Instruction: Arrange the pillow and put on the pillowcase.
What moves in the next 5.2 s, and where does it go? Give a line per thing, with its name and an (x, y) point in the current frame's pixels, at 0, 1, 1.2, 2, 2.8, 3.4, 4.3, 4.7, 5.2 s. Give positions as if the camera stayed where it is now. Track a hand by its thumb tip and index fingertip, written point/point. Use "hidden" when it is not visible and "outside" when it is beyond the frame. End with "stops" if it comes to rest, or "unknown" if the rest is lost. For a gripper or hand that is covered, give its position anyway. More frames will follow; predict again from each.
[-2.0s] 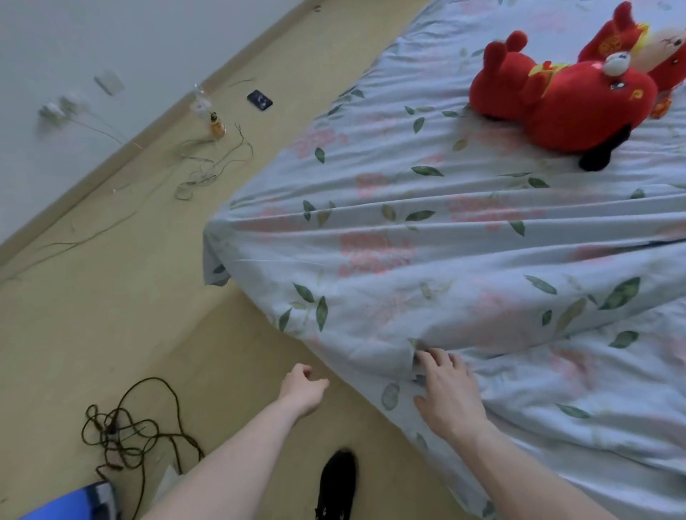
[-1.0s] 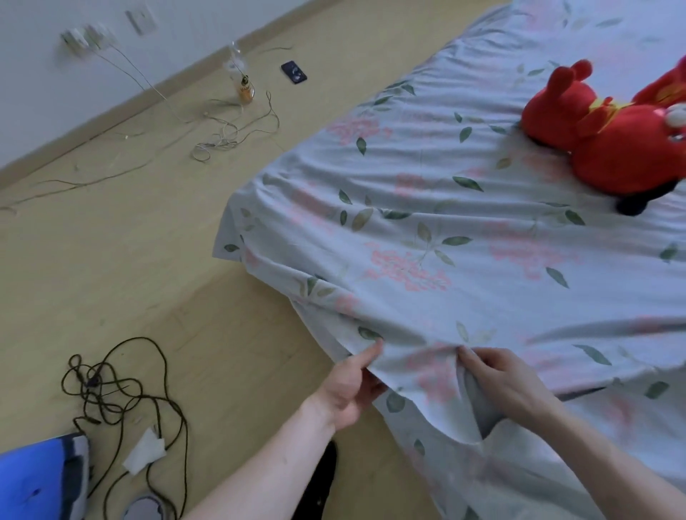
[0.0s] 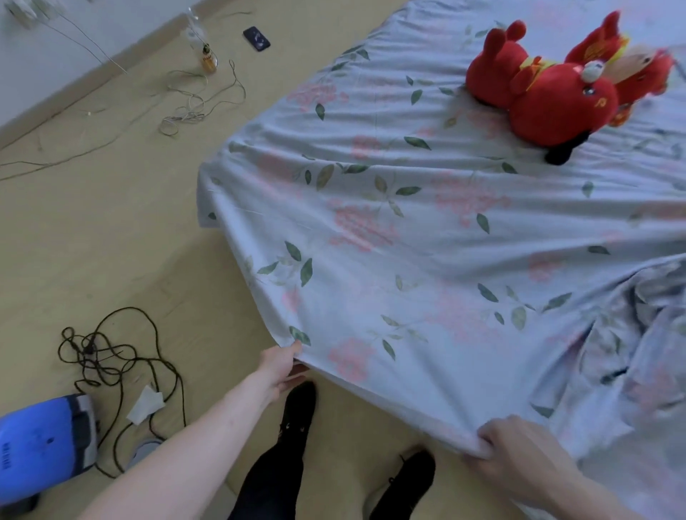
floral bed sheet: (472, 214) (585, 250) (595, 247) outside outside outside outside outside outside
left hand: (301, 340)/(304, 345) (453, 456)/(460, 461) (441, 461)/(455, 462) outside outside outside outside outside outside
right hand: (466, 446)/(503, 455) outside outside outside outside outside outside outside outside

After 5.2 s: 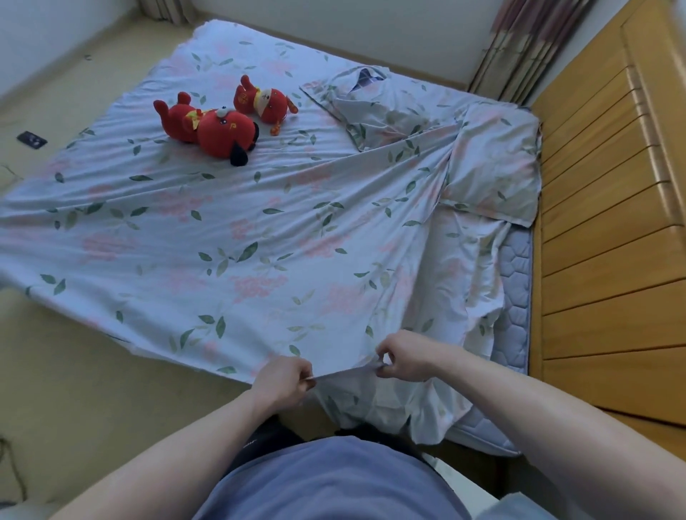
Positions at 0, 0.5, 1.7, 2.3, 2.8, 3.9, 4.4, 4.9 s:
floral bed sheet: (252, 204) (255, 210) (283, 207) (298, 210) (352, 219) (395, 258) (404, 276) (399, 286)
left hand: (311, 376)/(305, 383) (323, 383)/(309, 396) (449, 395)/(441, 399) (415, 346)/(403, 348) (455, 341)/(436, 345) (497, 380)/(492, 389) (485, 394)/(481, 404) (483, 404)/(474, 411)
right hand: (374, 371)/(380, 363) (397, 379)/(413, 378) (444, 368)/(435, 367) (444, 383)/(438, 388) (448, 413)/(444, 408) (492, 461)/(488, 455) (473, 467)/(468, 469) (476, 472)/(472, 472)

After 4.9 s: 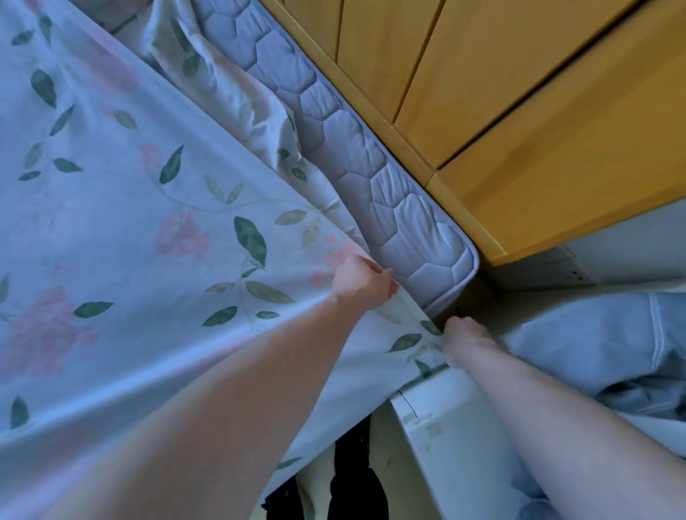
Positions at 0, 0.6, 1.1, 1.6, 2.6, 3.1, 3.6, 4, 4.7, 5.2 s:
floral bed sheet: (150, 247) (127, 236) (70, 272) (45, 334) outside outside outside outside outside outside
left hand: (389, 269)/(389, 290) (271, 367)/(266, 369) (245, 450)/(243, 439) outside outside outside outside outside outside outside
right hand: (457, 341)/(453, 341) (382, 280)/(402, 298) (392, 289)/(404, 279) (328, 415)/(344, 418) (225, 507)/outside outside outside outside outside outside/(93, 516)

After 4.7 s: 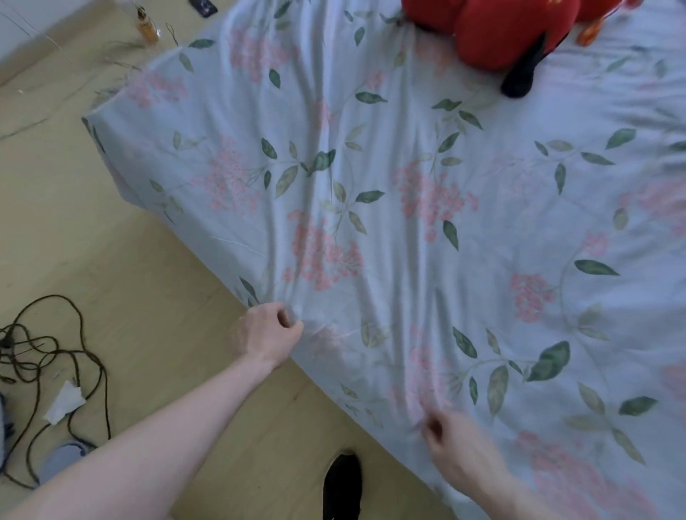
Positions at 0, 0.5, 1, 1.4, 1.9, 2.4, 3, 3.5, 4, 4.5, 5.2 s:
floral bed sheet: (439, 182) (536, 215) (548, 210) (548, 210) (548, 210) outside outside outside outside outside (514, 199)
left hand: (294, 322)/(283, 328) (404, 425)/(412, 368) outside outside outside outside outside outside outside outside outside
right hand: (424, 423)/(433, 438) outside/(559, 494) outside outside outside outside outside outside outside outside outside

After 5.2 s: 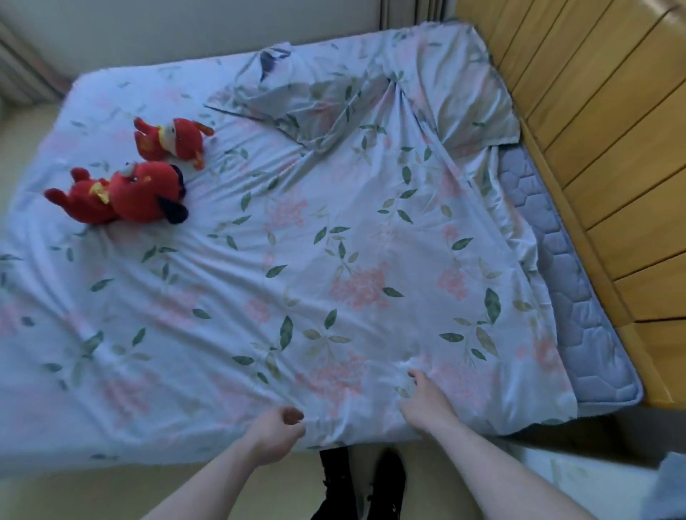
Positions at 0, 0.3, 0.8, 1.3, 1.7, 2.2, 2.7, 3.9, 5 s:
floral bed sheet: (279, 247) (279, 247) (279, 247) (279, 247) (279, 247) (279, 247) (50, 293) (31, 320) (311, 218)
left hand: (303, 429)/(300, 420) (177, 453)/(184, 438) outside/(7, 479) outside outside outside outside outside outside
right hand: (404, 401)/(408, 372) (328, 386)/(338, 351) (163, 408)/(192, 369) (42, 417)/(76, 380) outside outside outside outside outside

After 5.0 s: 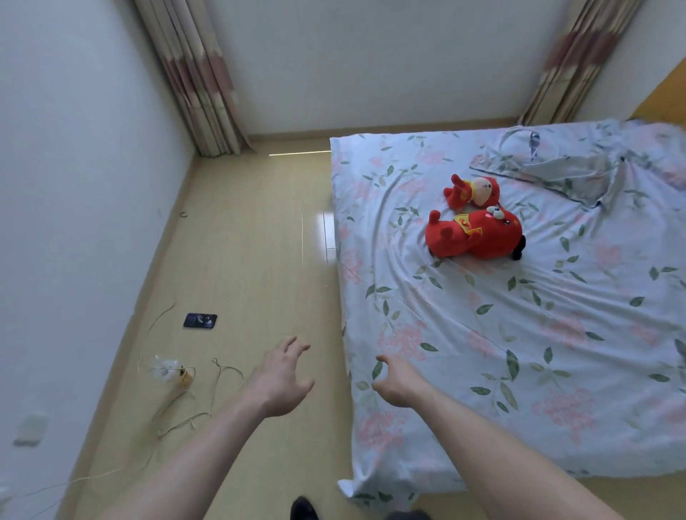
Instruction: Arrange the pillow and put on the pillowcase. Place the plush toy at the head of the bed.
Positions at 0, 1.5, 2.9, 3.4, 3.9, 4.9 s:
left hand: (312, 378)/(306, 344) (296, 101)/(303, 92) (346, 30)/(354, 28) (363, 18)/(373, 18) (418, 19)/(429, 20) (517, 100)/(525, 107)
right hand: (378, 380)/(380, 353) (336, 113)/(346, 107) (365, 42)/(375, 45) (376, 31)/(388, 34) (428, 32)/(440, 37) (513, 92)/(520, 101)

